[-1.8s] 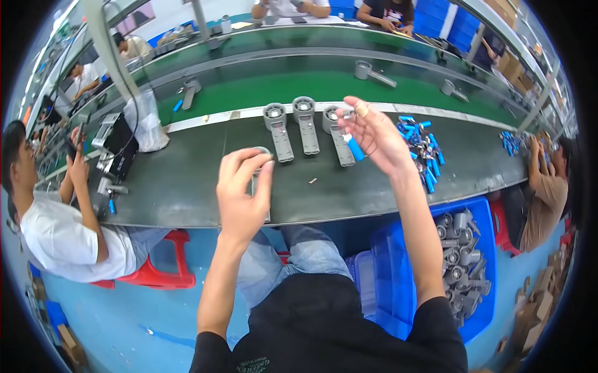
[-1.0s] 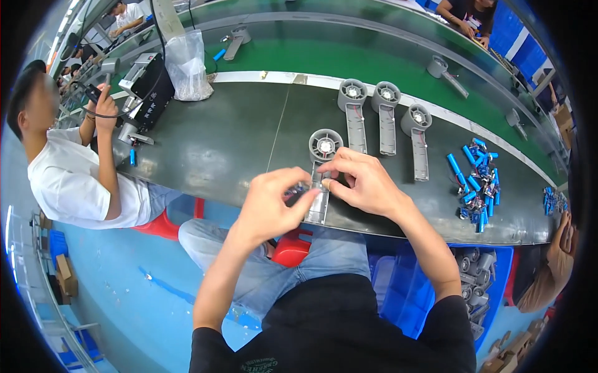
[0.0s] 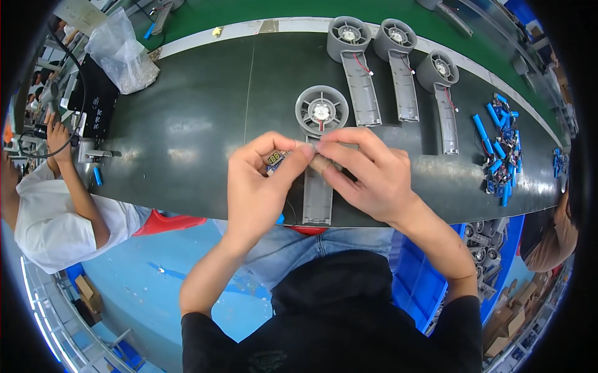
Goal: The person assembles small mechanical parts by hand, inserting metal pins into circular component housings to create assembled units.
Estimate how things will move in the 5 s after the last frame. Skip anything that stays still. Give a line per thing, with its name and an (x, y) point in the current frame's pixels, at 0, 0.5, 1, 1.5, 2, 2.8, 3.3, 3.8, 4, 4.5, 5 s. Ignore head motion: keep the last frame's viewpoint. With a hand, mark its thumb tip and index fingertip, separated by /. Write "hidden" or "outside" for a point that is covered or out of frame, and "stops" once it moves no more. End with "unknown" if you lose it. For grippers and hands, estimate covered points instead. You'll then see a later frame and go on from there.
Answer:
gray fan housing: (320, 145) (331, 147) (331, 146) (332, 146) (333, 147) (333, 148) (330, 144) (267, 15) outside outside outside
gray fan housing: (448, 13) (448, 13) (448, 13) (448, 13) (448, 13) (448, 13) (448, 13) outside outside (315, 71) (313, 129)
blue battery with circuit board: (276, 163) (302, 156) (316, 156) (320, 161) (324, 163) (326, 170) (308, 173) (252, 26) outside outside outside
blue battery with circuit board: hidden hidden hidden hidden hidden hidden hidden hidden hidden (519, 120) (494, 119)
left hand: (306, 149)/(305, 156) (301, 169)/(295, 132) (308, 169)/(310, 140) (305, 172)/(316, 146) (308, 173)/(319, 147) (311, 181)/(323, 153) (331, 182)/(309, 135) (256, 19)/(240, 4) outside (328, 41)/outside (323, 119)/(327, 74)
right hand: (326, 158)/(323, 148) (334, 151)/(332, 140) (329, 153)/(333, 146) (333, 156)/(335, 150) (337, 159)/(338, 150) (342, 161)/(340, 159) (346, 157)/(345, 141) outside/(404, 6) outside/(393, 5) (388, 121)/(370, 109) (486, 121)/(493, 113)

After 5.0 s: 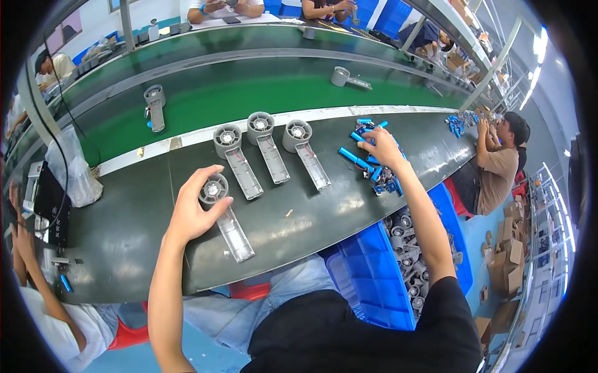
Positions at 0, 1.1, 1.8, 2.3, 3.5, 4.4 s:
blue battery with circuit board: (362, 139) (222, 257) (198, 225) (209, 226) stops
left hand: (227, 202)/(220, 170) (209, 225)/(217, 211) (213, 222)/(213, 213) (212, 233)/(210, 217) (219, 234)/(214, 218) (219, 236)/(214, 219)
right hand: (361, 144)/(364, 135) (276, 252)/(270, 245) (229, 217)/(222, 211) (229, 222)/(226, 217) stops

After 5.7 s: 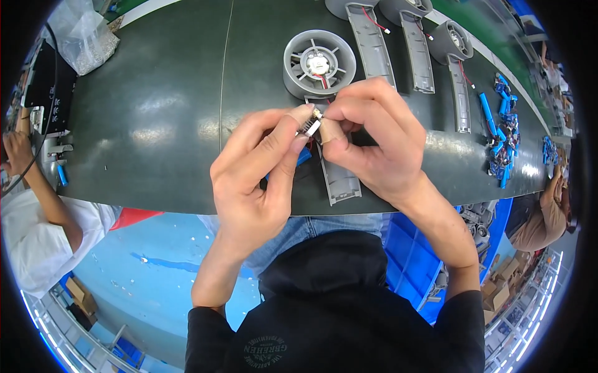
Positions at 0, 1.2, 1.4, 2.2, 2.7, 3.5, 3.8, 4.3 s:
gray fan housing: (507, 4) (507, 4) (507, 4) outside (316, 84) (316, 87) (324, 93) (335, 94)
blue battery with circuit board: (309, 127) (288, 141) (293, 129) outside hidden hidden hidden hidden
blue battery with circuit board: hidden hidden hidden hidden (501, 136) (514, 139) (508, 142) (268, 147)
left hand: (295, 140)/(304, 111) (320, 150)/(279, 95) (310, 132)/(282, 84) outside (306, 71)/(286, 6) (316, 75)/(307, 16) (344, 88)/(336, 15) (282, 124)/(274, 78)
right hand: (327, 123)/(332, 110) (410, 38)/(419, 20) outside outside (495, 132)/(503, 124) (528, 131)/(516, 121) (554, 135)/(518, 89) (402, 96)/(376, 66)

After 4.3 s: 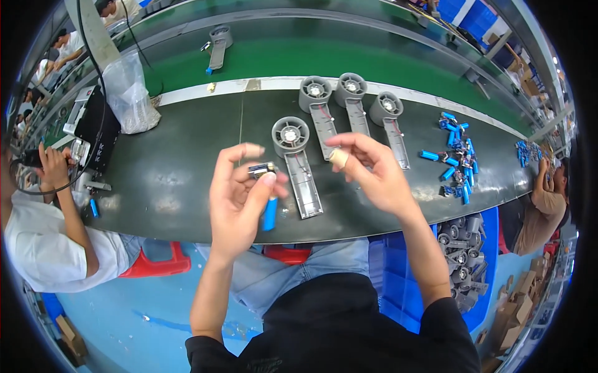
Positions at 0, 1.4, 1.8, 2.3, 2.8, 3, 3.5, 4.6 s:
blue battery with circuit board: (266, 191) (265, 183) (278, 190) (280, 192) (282, 197) (283, 197) (288, 202) (278, 199)
left hand: (272, 179)/(267, 157) (273, 178)/(274, 175) (278, 184)/(274, 163) (281, 185)/(280, 161) (280, 189)/(283, 166) (280, 191)/(281, 167) (278, 193)/(285, 169) (274, 189)/(278, 167)
right hand: (337, 157)/(324, 143) (288, 178)/(286, 174) (290, 173)/(291, 171) (292, 173)/(291, 172) (293, 175)/(294, 169) (292, 176)/(293, 170) (299, 178)/(296, 173) (311, 194)/(310, 174)

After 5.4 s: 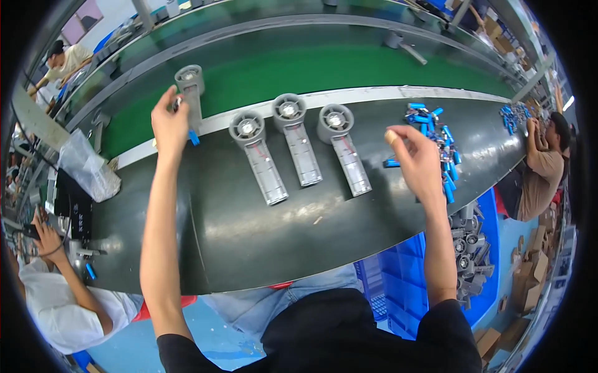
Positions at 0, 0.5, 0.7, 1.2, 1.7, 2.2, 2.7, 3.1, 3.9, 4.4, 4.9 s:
gray fan housing: (191, 93) (177, 80) stops
gray fan housing: (257, 153) (257, 153) (258, 154) (266, 210) (266, 208) (264, 208) (268, 208) (269, 210) (264, 214) (262, 215) (257, 215)
blue battery with circuit board: (184, 121) (172, 99) stops
blue battery with circuit board: (392, 163) (403, 160) (405, 160) (335, 240) (220, 244) (244, 232) (250, 226) (257, 223) (254, 227) (251, 231) (248, 232)
left hand: (184, 101)/(173, 88) (233, 110)/(225, 90) (261, 147)/(245, 105) (289, 231)/(291, 184) (234, 246)/(226, 223) (265, 219)/(261, 217) (250, 222)/(248, 201) (258, 228)/(256, 210) (256, 231)/(257, 212) (261, 232)/(258, 213) (258, 234)/(261, 215)
right hand: (391, 138)/(390, 133) (420, 159)/(418, 143) (422, 165)/(420, 148) (369, 227)/(354, 150) (294, 197)/(283, 187) (280, 215)/(271, 208) (271, 216)/(271, 214) (272, 216)/(270, 215) (271, 217)/(267, 217) (276, 219)/(275, 215) (277, 220)/(276, 217)

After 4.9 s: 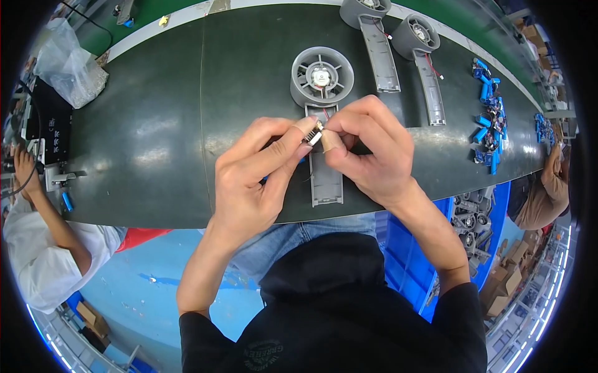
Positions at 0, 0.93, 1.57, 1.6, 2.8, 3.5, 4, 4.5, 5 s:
gray fan housing: (322, 114) (321, 114) outside outside outside stops
gray fan housing: outside outside outside outside (322, 125) (316, 118) stops
blue battery with circuit board: (311, 137) (304, 148) outside outside outside stops
blue battery with circuit board: hidden hidden hidden hidden (483, 86) (241, 169) (266, 148) (287, 132) (302, 128)
left hand: (299, 148)/(313, 119) (314, 160)/(294, 91) outside outside (323, 93)/(321, 36) (276, 141)/(278, 124) (290, 139)/(293, 135) (287, 141)/(289, 112) (298, 147)/(299, 115)
right hand: (328, 132)/(332, 126) (430, 22)/(431, 13) outside outside (508, 75)/(489, 40) (348, 142)/(339, 130) (316, 137)/(307, 125) (311, 133)/(314, 130) (315, 131)/(320, 125)

